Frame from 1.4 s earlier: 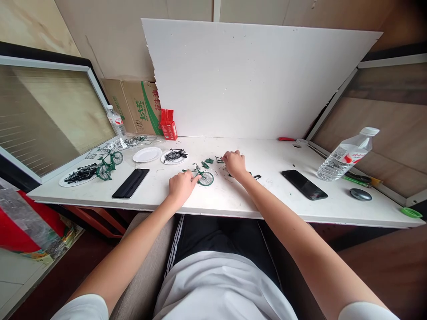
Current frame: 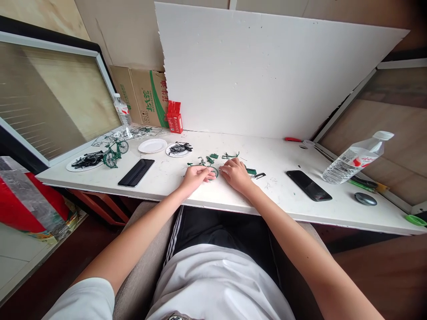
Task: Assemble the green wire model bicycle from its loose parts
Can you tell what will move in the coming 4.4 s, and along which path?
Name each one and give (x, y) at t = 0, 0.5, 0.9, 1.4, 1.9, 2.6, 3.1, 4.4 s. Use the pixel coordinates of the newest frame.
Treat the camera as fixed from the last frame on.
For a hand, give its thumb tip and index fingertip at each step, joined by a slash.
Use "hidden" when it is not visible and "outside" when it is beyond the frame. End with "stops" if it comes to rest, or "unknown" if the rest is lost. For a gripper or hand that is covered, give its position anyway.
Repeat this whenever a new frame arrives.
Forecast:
left hand: (214, 167)/(214, 171) (215, 169)/(215, 172) (216, 170)/(216, 172) (215, 170)/(216, 173) (215, 171)/(216, 173) (218, 173)/(217, 176) (217, 174)/(218, 177) (219, 176)/(219, 181)

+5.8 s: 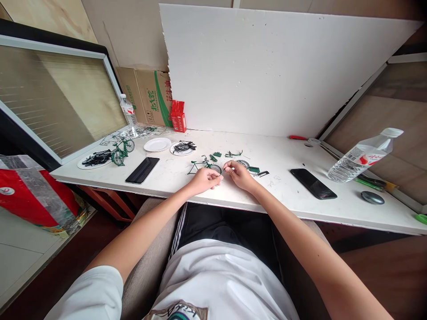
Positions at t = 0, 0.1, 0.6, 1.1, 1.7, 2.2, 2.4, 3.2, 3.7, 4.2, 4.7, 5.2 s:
small green bicycle part: (221, 179) (220, 178) (220, 181) (221, 182) (220, 181) (220, 182) (220, 181) (220, 182) (220, 183) (221, 182) (219, 178) (206, 163)
black pen-shaped tool: (263, 174) (263, 174) (263, 174) (263, 174) (263, 174) (243, 171) (248, 171) (245, 170) (265, 174) (267, 175) stops
left hand: (226, 178)/(222, 182) (227, 181)/(222, 183) (225, 178)/(223, 180) (226, 178)/(223, 180) (225, 177)/(221, 178) (225, 177)/(221, 178) (225, 178)/(221, 178) (225, 178)/(221, 179) (225, 178)/(221, 179) (226, 178)/(222, 180) (222, 173)/(219, 175) (209, 160)/(207, 163)
right hand: (226, 167)/(224, 170) (226, 168)/(224, 170) (227, 170)/(224, 173) (223, 170)/(221, 172) (236, 166)/(235, 169) (245, 167)/(239, 164) (248, 166)/(244, 167) (243, 169)/(239, 169) (262, 172)/(259, 168) (265, 178)/(260, 172) (260, 171)/(259, 168) (222, 179)/(217, 173)

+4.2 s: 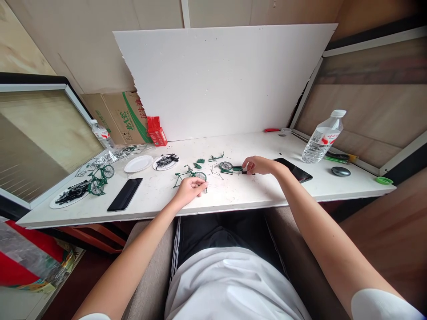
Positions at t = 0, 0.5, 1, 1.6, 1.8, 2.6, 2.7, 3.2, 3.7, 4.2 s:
small green bicycle part: (206, 188) (204, 185) (189, 172) (189, 172) (183, 167) (176, 169) (176, 169) (177, 169) (183, 168) (199, 175)
thin metal screwdriver: hidden (247, 171) (247, 171) (247, 171) (247, 171) (247, 171) (246, 170) (237, 166) (235, 159) (208, 171)
left hand: (209, 184)/(207, 186) (206, 179)/(204, 182) (191, 169)/(190, 173) (192, 170)/(191, 173) (184, 166)/(183, 169) (180, 168)/(178, 171) (180, 168)/(178, 171) (181, 168)/(179, 171) (186, 167)/(185, 170) (203, 176)/(201, 178)
right hand: (248, 174)/(243, 169) (242, 169)/(241, 166) (207, 185)/(201, 180) (216, 177)/(210, 175) (214, 177)/(210, 174) (218, 174)/(212, 166) (223, 169)/(219, 162) (235, 167)/(231, 169) (231, 157)/(228, 160) (212, 170)/(210, 170)

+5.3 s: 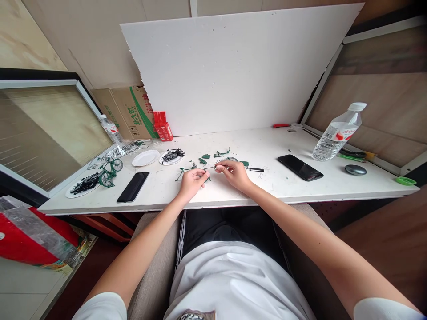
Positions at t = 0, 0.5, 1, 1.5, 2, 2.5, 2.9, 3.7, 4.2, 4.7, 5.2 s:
small green bicycle part: (206, 172) (207, 172) (207, 175) (210, 179) (208, 179) (210, 180) (208, 180) (210, 180) (205, 171) (197, 166) (199, 166)
left hand: (211, 173)/(207, 175) (211, 174)/(208, 174) (210, 174)/(208, 174) (211, 176)/(210, 177) (210, 176)/(209, 176) (212, 177)/(211, 179) (210, 176)/(210, 177) (212, 177)/(211, 178) (207, 169)/(205, 173) (201, 165)/(199, 171) (201, 165)/(200, 171)
right hand: (217, 166)/(215, 169) (217, 165)/(215, 168) (216, 167)/(214, 170) (217, 166)/(219, 175) (215, 172)/(215, 173) (215, 170)/(222, 180) (215, 173)/(218, 175) (216, 170)/(220, 179) (221, 164)/(219, 167) (207, 161)/(210, 165) (206, 163)/(207, 164)

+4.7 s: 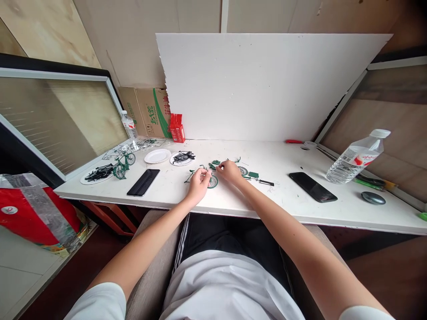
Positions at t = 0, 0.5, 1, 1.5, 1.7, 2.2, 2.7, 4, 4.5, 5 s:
small green bicycle part: (208, 171) (210, 172) (209, 171) (210, 171) (210, 172) (215, 175) (224, 182) stops
thin metal screwdriver: (220, 166) (218, 167) (218, 165) (220, 167) (221, 168) (224, 171) (227, 173) stops
left hand: (213, 171)/(209, 176) (212, 171)/(210, 176) (212, 170)/(210, 175) (213, 171)/(211, 176) (214, 171)/(212, 175) (217, 174)/(215, 177) (225, 180)/(220, 184) (225, 182)/(223, 185) (230, 187)/(226, 183) (226, 184)/(226, 188)
right hand: (217, 167)/(219, 171) (215, 169)/(216, 171) (215, 166)/(216, 168) (214, 168)/(214, 170) (214, 168)/(215, 170) (223, 169)/(224, 174) (226, 173)/(226, 179) (227, 175)/(228, 181) (229, 174)/(230, 181) (226, 180)/(227, 184)

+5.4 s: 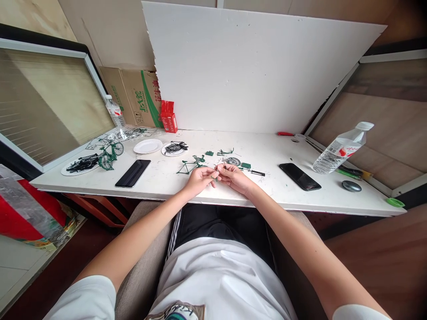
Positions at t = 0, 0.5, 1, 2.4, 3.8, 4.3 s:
thin metal screwdriver: (221, 164) (274, 144) hidden (228, 161) (223, 165) (221, 165)
right hand: (219, 167)/(219, 172) (258, 155)/(267, 152) (286, 175)/(298, 167) (229, 160)/(227, 161) (224, 164)/(223, 165) (224, 164)/(223, 165)

